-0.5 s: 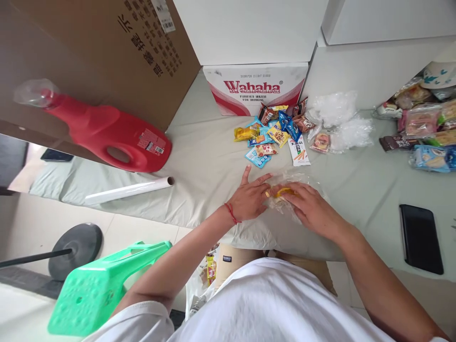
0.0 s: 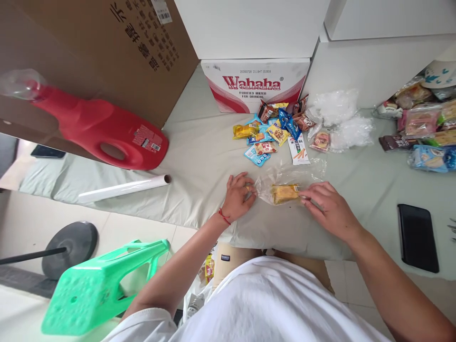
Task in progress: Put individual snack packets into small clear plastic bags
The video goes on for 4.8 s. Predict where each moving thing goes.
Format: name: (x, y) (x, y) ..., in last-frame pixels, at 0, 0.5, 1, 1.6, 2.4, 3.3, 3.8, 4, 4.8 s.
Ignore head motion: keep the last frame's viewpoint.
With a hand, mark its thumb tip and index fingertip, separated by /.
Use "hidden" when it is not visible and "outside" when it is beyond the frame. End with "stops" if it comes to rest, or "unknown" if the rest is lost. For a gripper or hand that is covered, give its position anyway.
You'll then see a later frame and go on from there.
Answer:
yellow snack packet: (286, 194) (284, 191) (278, 191) (278, 191) (277, 197) (287, 194) (272, 196) (271, 199) (276, 192)
clear plastic wrap piece: (286, 185) (285, 183) (290, 185) (289, 181) (287, 192) (293, 193) (273, 194) (266, 203) (277, 189)
left hand: (254, 194)/(256, 196) (258, 190)/(253, 198) (256, 186)/(254, 174) (264, 173)/(263, 174) (278, 214)/(287, 195) (276, 215)/(285, 206) (273, 213)/(284, 209) (255, 200)/(257, 191) (275, 204)/(278, 192)
right hand: (304, 199)/(296, 195) (303, 182)/(294, 173) (275, 199)/(271, 185) (276, 199)/(271, 186) (286, 202)/(274, 197) (306, 183)/(308, 180) (280, 193)/(276, 194) (276, 199)/(271, 192) (288, 216)/(276, 198)

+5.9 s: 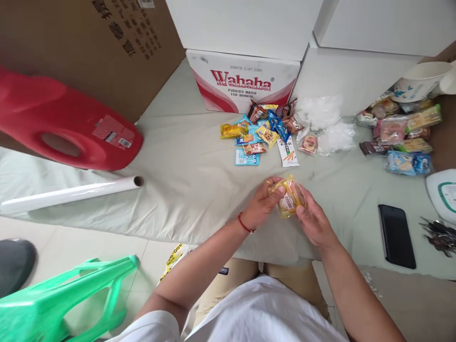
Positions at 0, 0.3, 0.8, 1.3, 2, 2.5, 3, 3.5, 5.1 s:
yellow snack packet: (288, 197) (322, 190) (448, 119) (410, 136) stops
clear plastic wrap piece: (288, 196) (322, 190) (448, 119) (410, 136) stops
clear plastic wrap piece: hidden hidden hidden hidden hidden hidden (284, 170) (270, 169) (246, 178)
left hand: (284, 186)/(284, 180) (301, 185)/(298, 178) (292, 173)/(291, 176) (291, 174)/(289, 177) (292, 176)/(290, 178) (291, 176)/(289, 175) (277, 163)/(279, 167) (268, 170)/(264, 171) (241, 156)/(244, 161)
right hand: (296, 204)/(294, 183) (330, 197)/(331, 186) outside (424, 152)/(447, 151) (399, 147)/(402, 148) (301, 130)/(304, 131) (287, 163)/(288, 162) (275, 169)/(277, 167) (259, 184)/(258, 178)

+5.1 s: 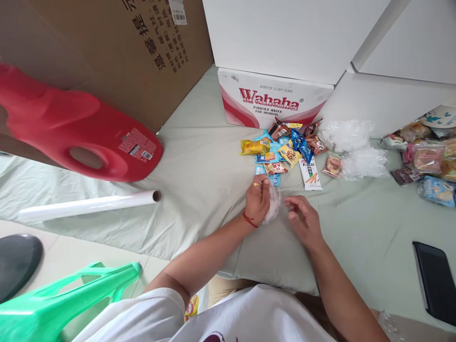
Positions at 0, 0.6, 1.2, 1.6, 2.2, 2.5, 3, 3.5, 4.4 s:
clear plastic wrap piece: (271, 202) (298, 191) (317, 201) (306, 212) (288, 209) (304, 224) (320, 238) (309, 267) (319, 249)
left hand: (269, 179)/(269, 183) (264, 169)/(259, 175) (270, 193)/(278, 207) (295, 209)/(293, 187) (288, 192)/(281, 196) (282, 184)/(277, 192) (289, 193)/(283, 201) (284, 193)/(281, 197) (287, 247)/(291, 225)
right hand: (286, 211)/(283, 202) (328, 194)/(329, 196) (347, 194)/(343, 197) (335, 194)/(331, 199) (291, 218)/(300, 190) (327, 232)/(317, 228) (381, 246)/(369, 239) (289, 289)/(278, 282) (351, 194)/(358, 179)

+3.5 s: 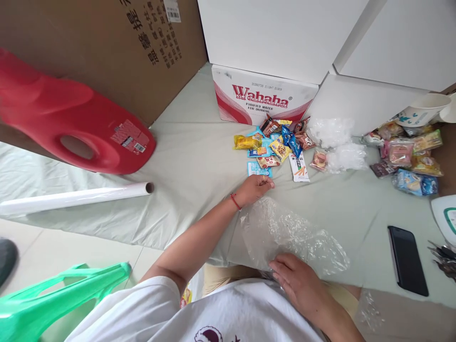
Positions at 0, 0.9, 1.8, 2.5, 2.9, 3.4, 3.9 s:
clear plastic wrap piece: (292, 237) (302, 225) (289, 221) stops
red and cream snack packet: (269, 161) (269, 161) (269, 161) (305, 179) (303, 193) (285, 213) (284, 209)
left hand: (274, 183)/(272, 188) (277, 234)/(281, 215) (273, 206)/(271, 185) (272, 207)/(271, 185) (271, 207)/(270, 184) (270, 206)/(269, 184) (272, 214)/(268, 183)
right hand: (279, 271)/(268, 266) (335, 184)/(340, 171) (290, 171)/(281, 164) (309, 178)/(307, 177) (312, 204)/(308, 192) (287, 221)/(282, 206) (287, 221)/(278, 211)

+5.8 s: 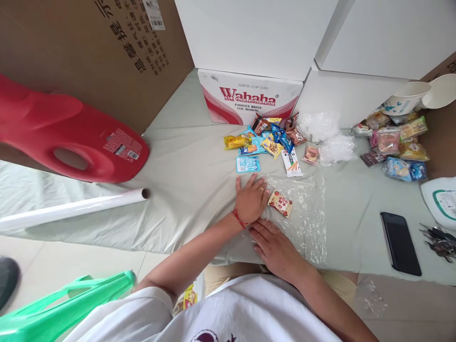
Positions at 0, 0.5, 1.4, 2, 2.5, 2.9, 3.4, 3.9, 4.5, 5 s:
clear plastic wrap piece: (294, 217) (283, 215) (285, 209) (290, 210) (288, 210) (281, 215) stops
pink cracker packet: (311, 153) (311, 153) (311, 153) (311, 153) (311, 153) (311, 153) (309, 149) (313, 169) (328, 160) (328, 181)
left hand: (268, 191)/(270, 185) (272, 215)/(268, 187) (253, 205)/(258, 182) (265, 181)/(262, 179) (243, 177)/(249, 164) (269, 188)/(270, 183) (267, 186)/(270, 181) (266, 188)/(271, 180) (269, 189)/(274, 176) (261, 188)/(274, 173)
right hand: (256, 246)/(246, 231) (283, 207)/(273, 191) (252, 229)/(248, 206) (255, 234)/(250, 216) (239, 247)/(235, 224) (232, 258)/(229, 237) (304, 150)/(316, 152) (321, 175)/(316, 170) (334, 173)/(336, 156) (331, 186)/(327, 181)

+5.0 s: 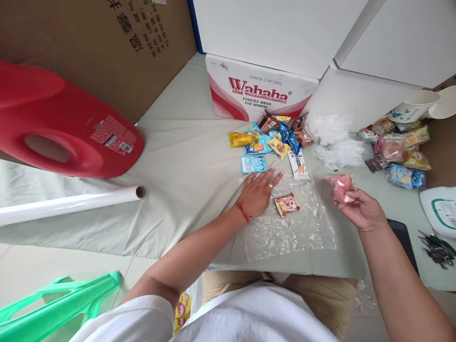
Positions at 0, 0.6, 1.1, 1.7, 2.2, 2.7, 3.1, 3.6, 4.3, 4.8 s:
clear plastic wrap piece: (289, 220) (289, 220) (289, 220) (289, 220) (289, 220) (289, 220) (281, 213) (285, 216) (288, 218) (280, 225)
red and cream snack packet: (287, 204) (287, 204) (287, 211) (299, 201) (276, 205) (277, 204) (277, 204) hidden hidden hidden
pink cracker packet: (341, 187) (285, 204) (289, 204) (303, 196) (276, 201) (278, 199) (278, 199) (283, 200) (290, 200) (280, 203)
left hand: (269, 190)/(283, 174) (269, 186)/(279, 170) (271, 186)/(278, 176) (269, 184)/(278, 172) (270, 177)/(272, 167) (264, 172)/(268, 164) (256, 183)/(263, 161) (277, 207)/(279, 190) (286, 208)/(287, 203) (270, 204)/(287, 198)
right hand: (344, 193)/(338, 186) (290, 207)/(278, 195) (297, 208)/(287, 197) (308, 203)/(298, 188) (283, 207)/(274, 196) (295, 197)/(288, 184) (286, 176)/(280, 168) (287, 177)/(285, 179) (293, 191)/(285, 193) (287, 212)/(277, 210)

